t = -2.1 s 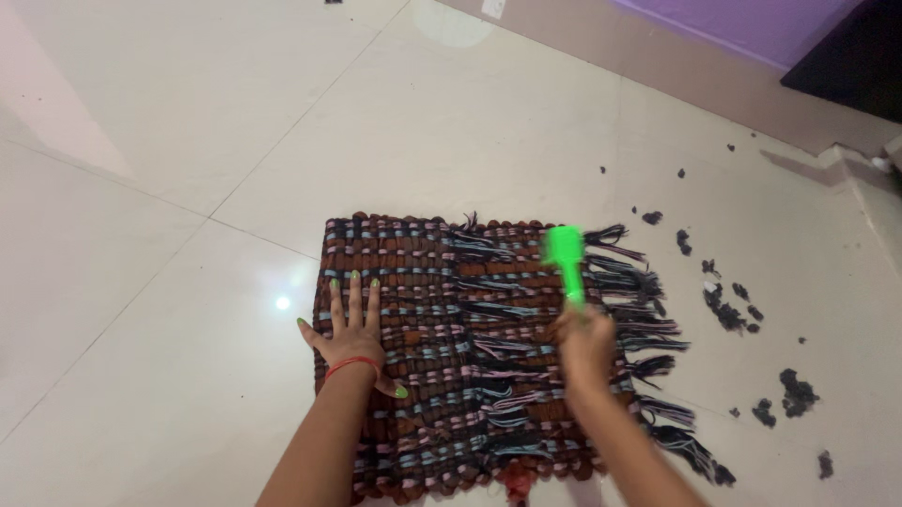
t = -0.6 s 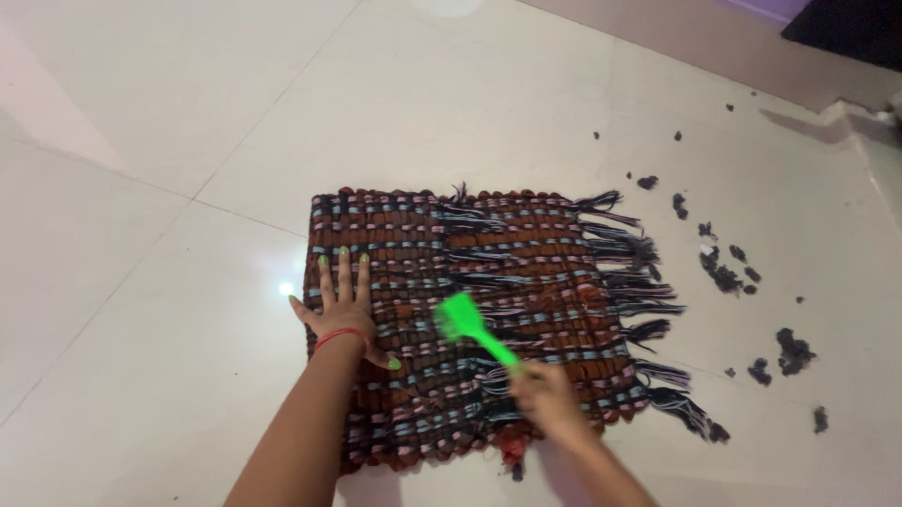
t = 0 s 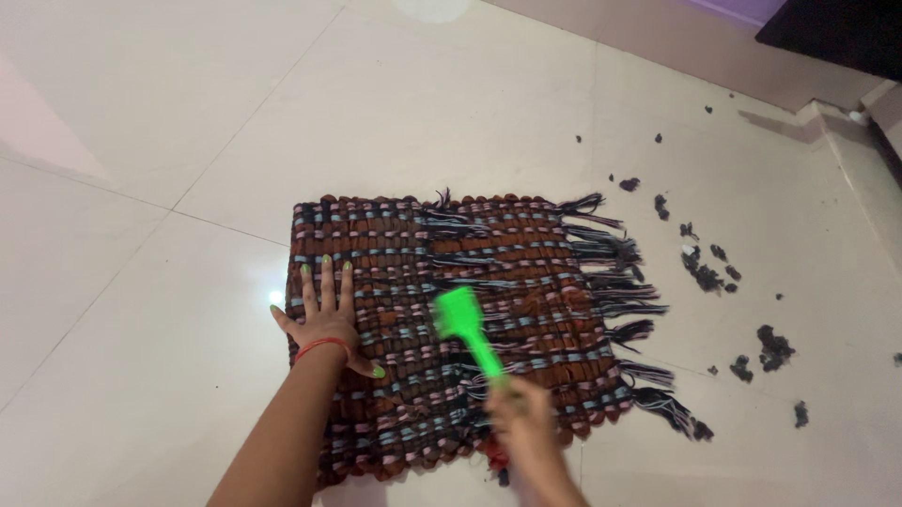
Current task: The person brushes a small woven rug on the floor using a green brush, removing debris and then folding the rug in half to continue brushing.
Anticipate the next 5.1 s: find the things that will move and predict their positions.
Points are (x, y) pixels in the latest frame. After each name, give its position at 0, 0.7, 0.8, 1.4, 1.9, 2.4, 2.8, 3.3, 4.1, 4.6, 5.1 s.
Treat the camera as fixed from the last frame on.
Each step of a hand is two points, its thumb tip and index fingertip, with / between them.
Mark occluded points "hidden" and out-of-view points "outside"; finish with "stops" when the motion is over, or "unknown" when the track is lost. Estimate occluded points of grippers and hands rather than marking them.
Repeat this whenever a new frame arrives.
green plastic brush: (471, 332) (556, 345) (592, 325) (404, 290) (578, 267) (387, 239) (459, 237) (465, 207) (581, 224) (383, 289) (576, 283)
right hand: (500, 389)/(495, 397) (585, 383)/(579, 402) (593, 371)/(586, 393) (436, 317)/(439, 324) (572, 295)/(561, 315) (415, 261)/(416, 285) (485, 260)/(483, 285) (470, 241)/(463, 253) (561, 245)/(557, 257) (412, 321)/(412, 345) (585, 318)/(577, 329)

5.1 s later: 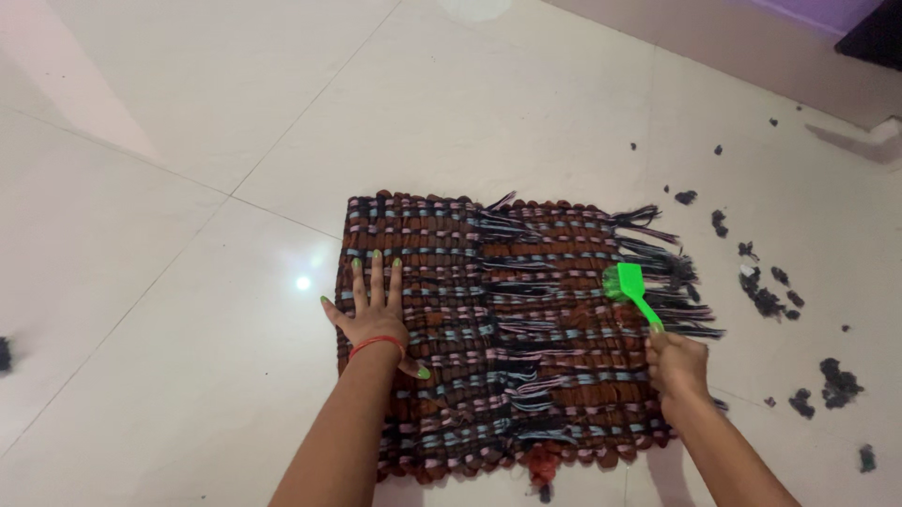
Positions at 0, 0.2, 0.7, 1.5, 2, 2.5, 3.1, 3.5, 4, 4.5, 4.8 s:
green plastic brush: (637, 297) (642, 286) (501, 329) (500, 344) (591, 357) (543, 246) (556, 262) (575, 223) (458, 227) (651, 244) (464, 204)
left hand: (426, 382)/(395, 264) (427, 383)/(396, 263) (421, 383)/(395, 262) (425, 384)/(395, 263) (425, 385)/(395, 262) (422, 381)/(395, 261) (421, 380)/(395, 260) (418, 382)/(390, 262) (413, 376)/(391, 263) (414, 374)/(389, 264) (408, 368)/(388, 260)
right hand: (646, 335)/(636, 345) (633, 332)/(623, 336) (538, 370)/(533, 385) (531, 412)/(535, 402) (632, 412)/(621, 423) (554, 296)/(542, 303) (580, 291)/(571, 309) (573, 257)/(568, 269) (482, 249)/(480, 274) (634, 264)/(627, 277) (487, 241)/(481, 246)

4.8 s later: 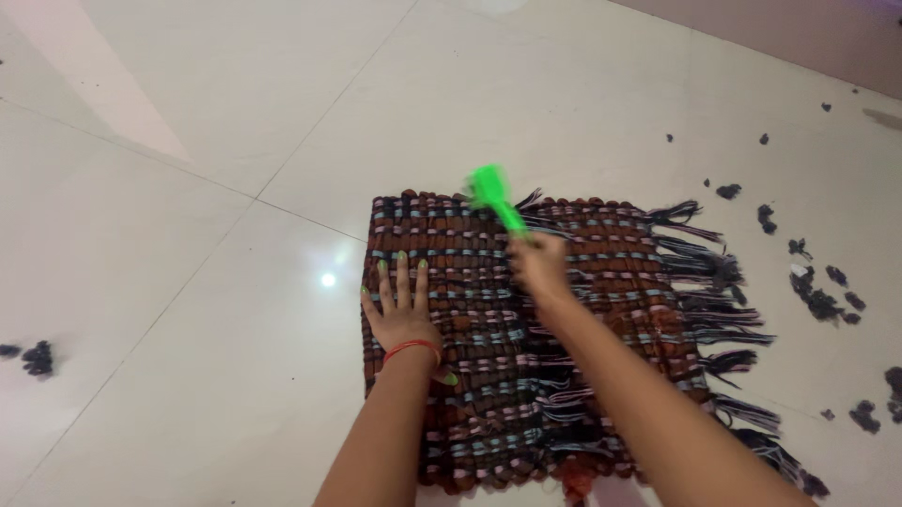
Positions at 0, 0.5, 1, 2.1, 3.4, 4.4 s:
green plastic brush: (499, 204) (583, 220) (506, 220) (487, 261) (531, 304) (544, 316)
left hand: (442, 372)/(421, 262) (444, 382)/(422, 263) (447, 386)/(423, 264) (448, 385)/(423, 263) (453, 389)/(425, 263) (456, 392)/(426, 265)
right hand: (523, 243)/(516, 248) (605, 243)/(599, 257) (525, 259)/(520, 269) (505, 300)/(494, 310) (566, 339)/(562, 358) (580, 353)/(576, 374)

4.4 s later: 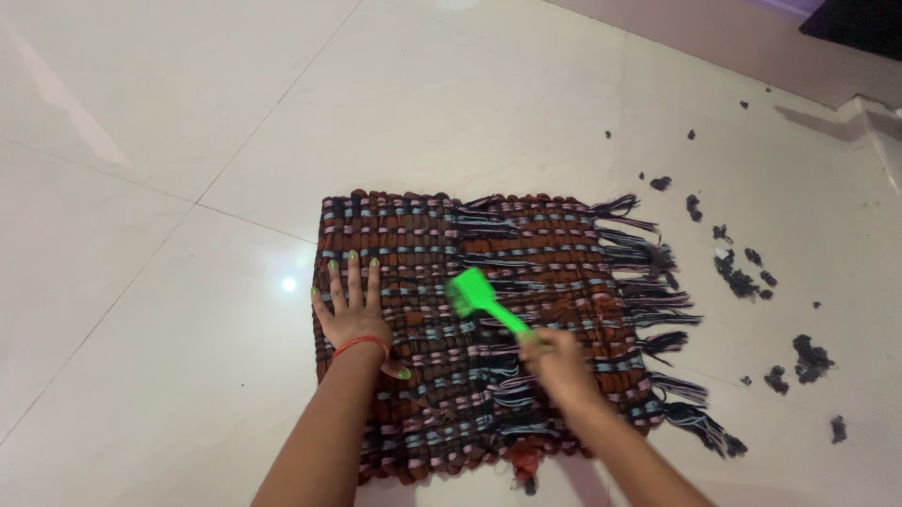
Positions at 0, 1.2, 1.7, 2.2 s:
green plastic brush: (490, 306) (518, 309) (450, 286) (538, 305)
left hand: (406, 384)/(372, 260) (398, 374)/(367, 255) (437, 335)/(390, 267) (437, 348)/(389, 274)
right hand: (524, 339)/(521, 359) (550, 343)/(546, 361) (477, 322)/(473, 335) (564, 334)/(561, 359)

